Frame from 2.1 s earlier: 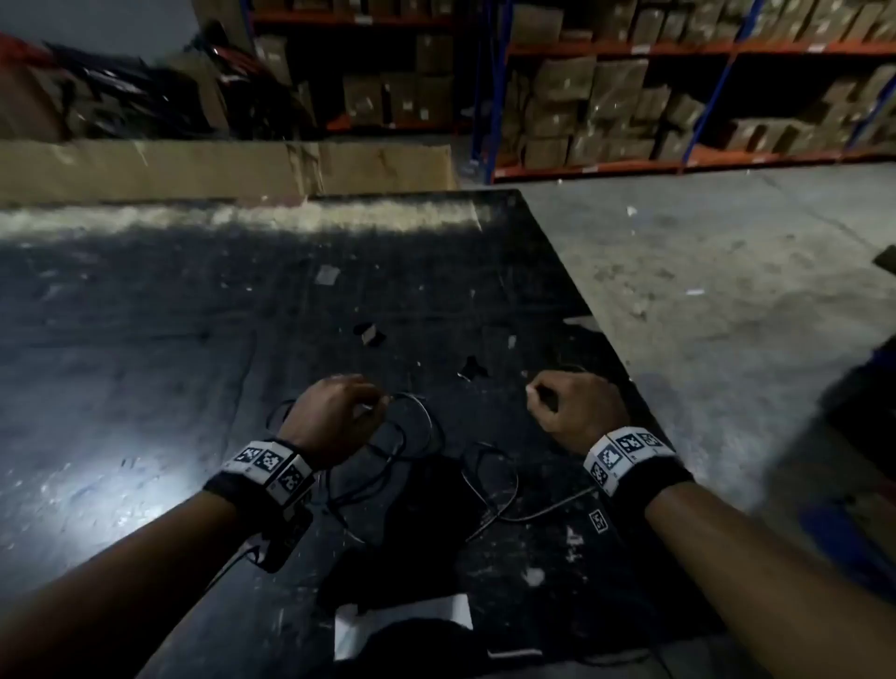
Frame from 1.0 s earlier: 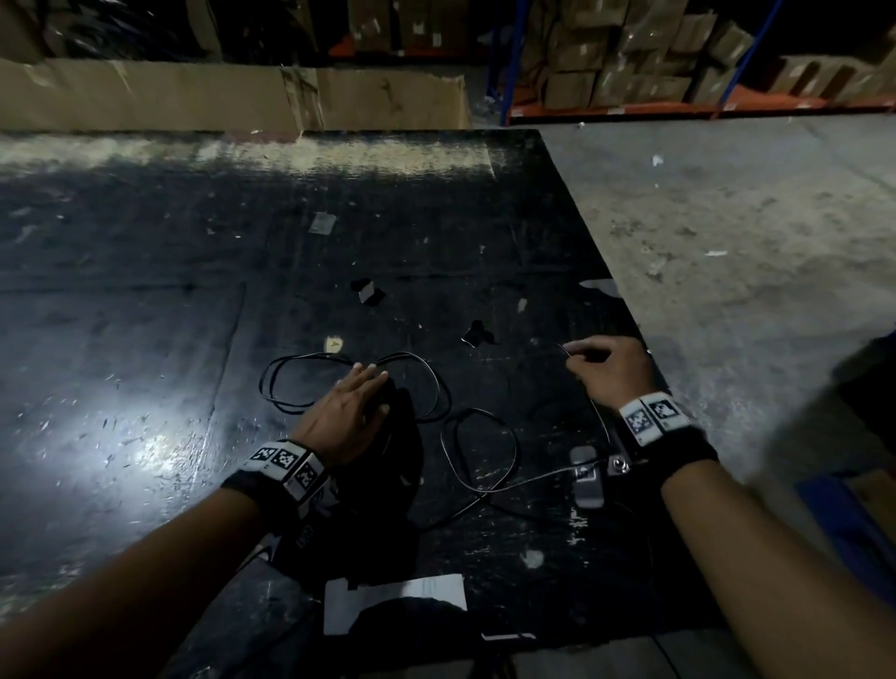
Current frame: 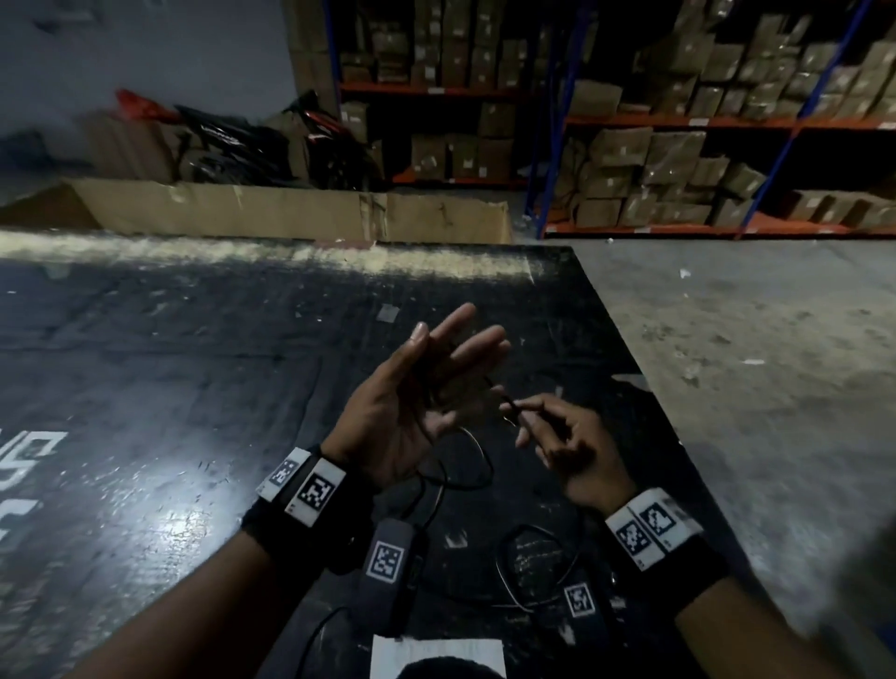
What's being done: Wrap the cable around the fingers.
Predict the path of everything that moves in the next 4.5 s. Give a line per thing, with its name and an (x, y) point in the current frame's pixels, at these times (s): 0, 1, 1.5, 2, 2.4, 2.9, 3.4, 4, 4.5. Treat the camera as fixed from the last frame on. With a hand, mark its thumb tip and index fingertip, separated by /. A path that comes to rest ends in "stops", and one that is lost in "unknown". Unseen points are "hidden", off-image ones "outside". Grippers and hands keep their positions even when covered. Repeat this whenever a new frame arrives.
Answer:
black cable: (455, 451) (404, 450) (402, 437) (393, 448) (416, 453) (386, 434) (429, 441) (381, 371) (415, 412)
left hand: (425, 331)/(474, 314) (429, 370)/(454, 375) (398, 279)/(461, 260) (368, 284)/(408, 283) (437, 379)/(457, 438) (355, 250)/(393, 243) (428, 379)/(452, 413) (365, 280)/(411, 266) (400, 370)/(395, 426)
right hand: (526, 411)/(508, 410) (533, 281)/(526, 292) (456, 359)/(438, 365) (453, 377)/(461, 397) (455, 317)/(453, 311) (429, 419)/(418, 434) (460, 313)/(466, 308) (414, 434)/(405, 458) (439, 294)/(442, 309)

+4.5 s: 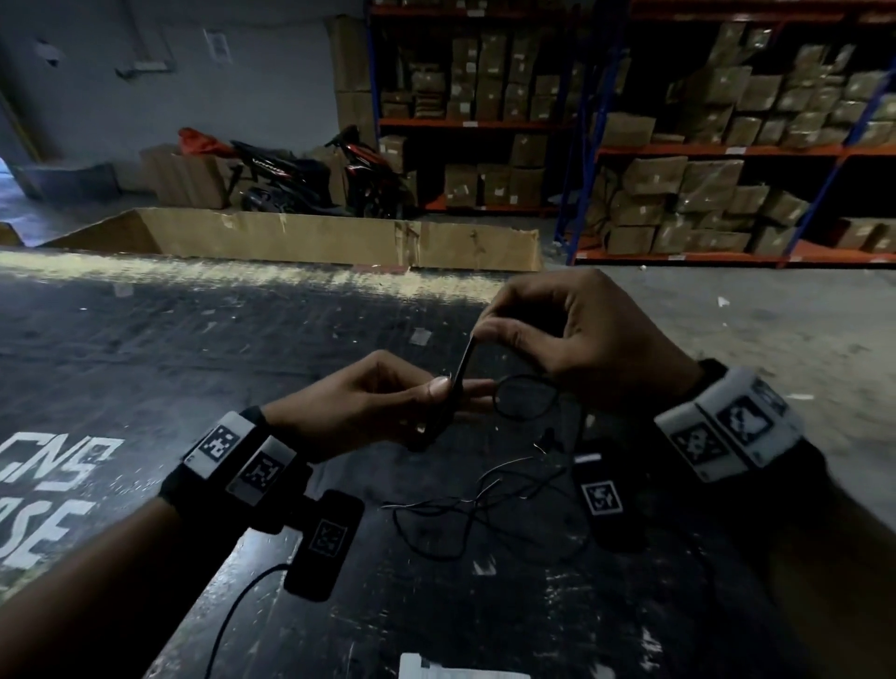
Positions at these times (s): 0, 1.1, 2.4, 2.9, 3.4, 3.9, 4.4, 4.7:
black cable: (455, 434) (417, 340) (464, 402) (414, 292) (452, 386) (411, 286) (439, 362) (461, 381)
left hand: (441, 394)/(432, 447) (433, 296)/(418, 341) (465, 362)/(495, 417) (412, 254)/(437, 266) (453, 357)/(471, 394) (392, 249)/(433, 246) (445, 338)/(460, 378) (456, 345)/(482, 395)
right hand: (480, 325)/(482, 338) (456, 426)/(436, 429) (513, 305)/(515, 323) (446, 392)/(435, 415) (495, 286)/(492, 292) (434, 389)/(417, 406) (484, 346)/(490, 343) (497, 314)/(484, 318)

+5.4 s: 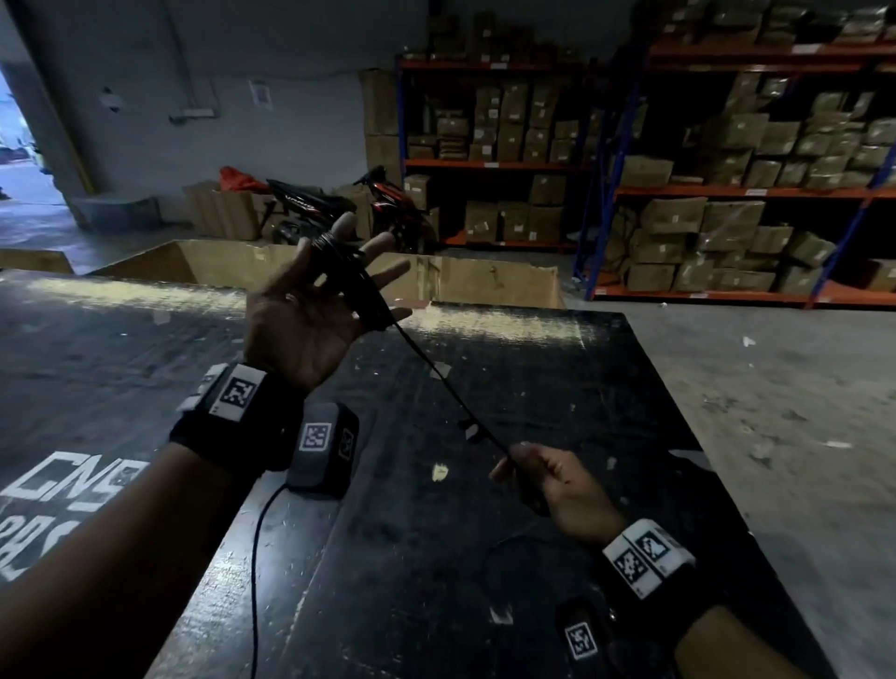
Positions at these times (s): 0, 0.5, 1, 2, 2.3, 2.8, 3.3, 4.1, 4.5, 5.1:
black cable: (357, 287) (418, 380) (452, 412) (462, 461) (443, 428) (423, 369) (471, 438) (463, 449) (471, 478) (430, 378)
left hand: (318, 254)/(365, 237) (415, 352)/(440, 358) (443, 370)/(505, 367) (462, 414)/(495, 437) (436, 377)/(501, 379) (412, 341)/(444, 325) (483, 420)/(470, 466) (471, 403)/(494, 434) (480, 435)/(512, 479) (406, 342)/(453, 331)
right hand: (513, 442)/(494, 477) (477, 415)/(478, 435) (499, 386)/(481, 389) (510, 380)/(502, 370) (471, 423)/(461, 431) (478, 495)/(466, 512) (490, 432)/(508, 434) (512, 443)/(499, 417) (513, 407)/(508, 394) (495, 491)/(460, 458)

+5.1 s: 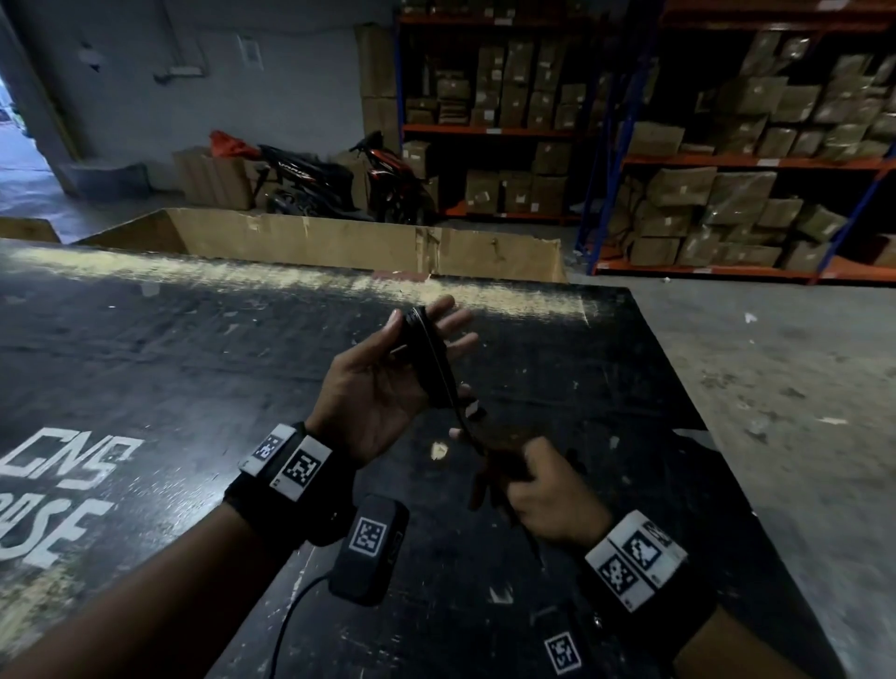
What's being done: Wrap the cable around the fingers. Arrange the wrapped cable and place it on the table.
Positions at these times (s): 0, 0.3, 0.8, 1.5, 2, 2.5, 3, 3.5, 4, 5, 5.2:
black cable: (430, 358) (431, 359) (462, 427) (475, 483) (480, 547) (496, 529) (485, 501) (487, 468) (482, 453) (522, 473) (524, 459)
black tape strip: (574, 459) (574, 459) (574, 459) (574, 459) (574, 459) (574, 459) (568, 458) (564, 458) (550, 427) (498, 411) (514, 401)
left hand: (404, 319)/(456, 308) (427, 330)/(453, 361) (487, 419)/(447, 463) (471, 435)/(447, 465) (483, 483)/(485, 514) (504, 468)/(506, 500) (488, 449)/(488, 476) (470, 425)/(468, 446) (466, 411)/(475, 417) (511, 442)/(524, 423) (516, 433)/(515, 400)
right hand: (498, 476)/(461, 442) (477, 464)/(482, 498) (491, 408)/(498, 411) (503, 440)/(494, 431) (496, 509)/(495, 491) (518, 490)/(517, 477) (559, 463)/(559, 459) (573, 454)/(564, 450) (562, 430)/(563, 425) (519, 447)/(505, 446) (526, 440)/(526, 429)

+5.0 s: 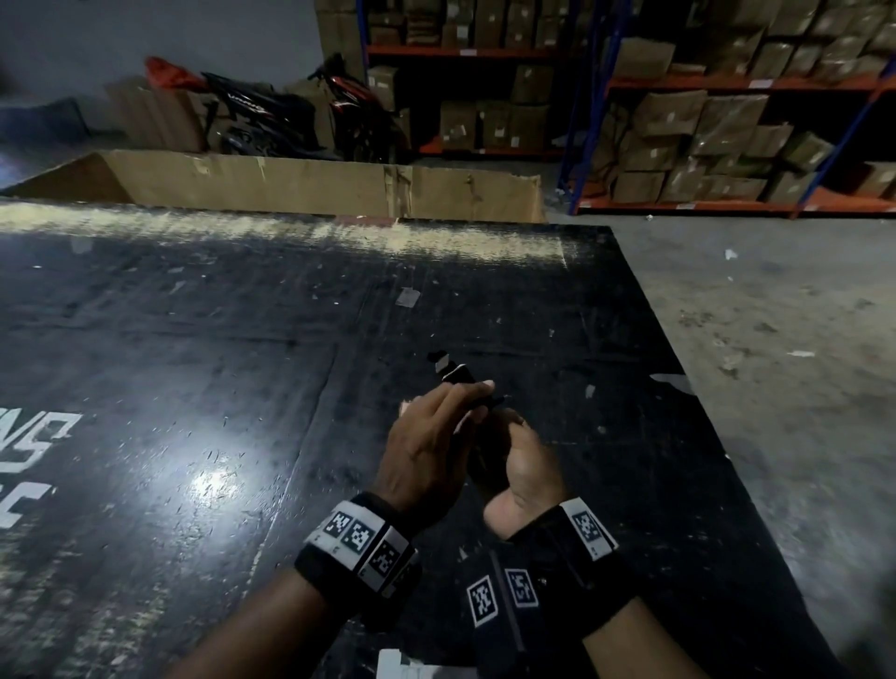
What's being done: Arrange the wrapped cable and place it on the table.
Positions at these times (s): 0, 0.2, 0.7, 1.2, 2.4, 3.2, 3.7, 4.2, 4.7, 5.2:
black cable: (487, 441) (487, 428) (486, 415) (477, 443) (461, 406) (474, 469) (460, 463) (400, 441) (345, 432) (353, 405)
black tape strip: (458, 375) (473, 364) (473, 355) (488, 381) (419, 339) (441, 510) (439, 514) (382, 483) (330, 466) (339, 442)
left hand: (473, 409)/(488, 387) (477, 401)/(475, 364) (469, 377)/(487, 352) (481, 394)/(499, 393) (434, 363)/(467, 346) (487, 444)/(489, 398) (451, 413)/(474, 393) (386, 400)/(411, 394) (322, 404)/(343, 389) (330, 382)/(336, 382)
right hand: (483, 412)/(469, 411) (491, 405)/(490, 393) (496, 400)/(501, 396) (506, 427)/(497, 411) (469, 452)/(474, 431) (481, 443)/(482, 432) (478, 433)/(485, 417) (453, 383)/(460, 390) (427, 353)/(445, 348) (437, 351)/(435, 345)

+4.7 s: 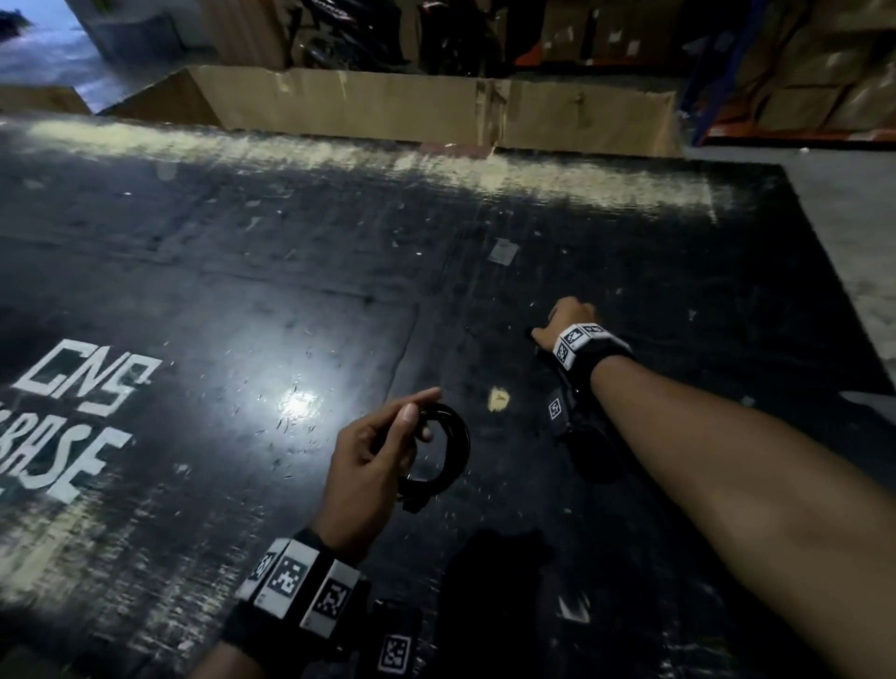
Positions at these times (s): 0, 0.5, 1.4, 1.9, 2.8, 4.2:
black cable: (433, 451) (445, 418) (604, 475) (625, 480) (624, 529) (600, 501)
black tape strip: (413, 500) (427, 469) hidden hidden hidden hidden
black tape strip: (533, 336) (540, 348) (582, 400) (625, 411) (668, 490) hidden
left hand: (405, 410)/(432, 392) (417, 383)/(426, 387) (598, 461)/(565, 428) (593, 440)/(602, 382) (616, 490)/(637, 463) (539, 489)/(536, 483)
right hand: (529, 333)/(550, 326) (558, 349)/(556, 340) (595, 446)/(574, 423) (619, 458)/(627, 443) (681, 514)/(678, 497) (656, 520)/(667, 513)

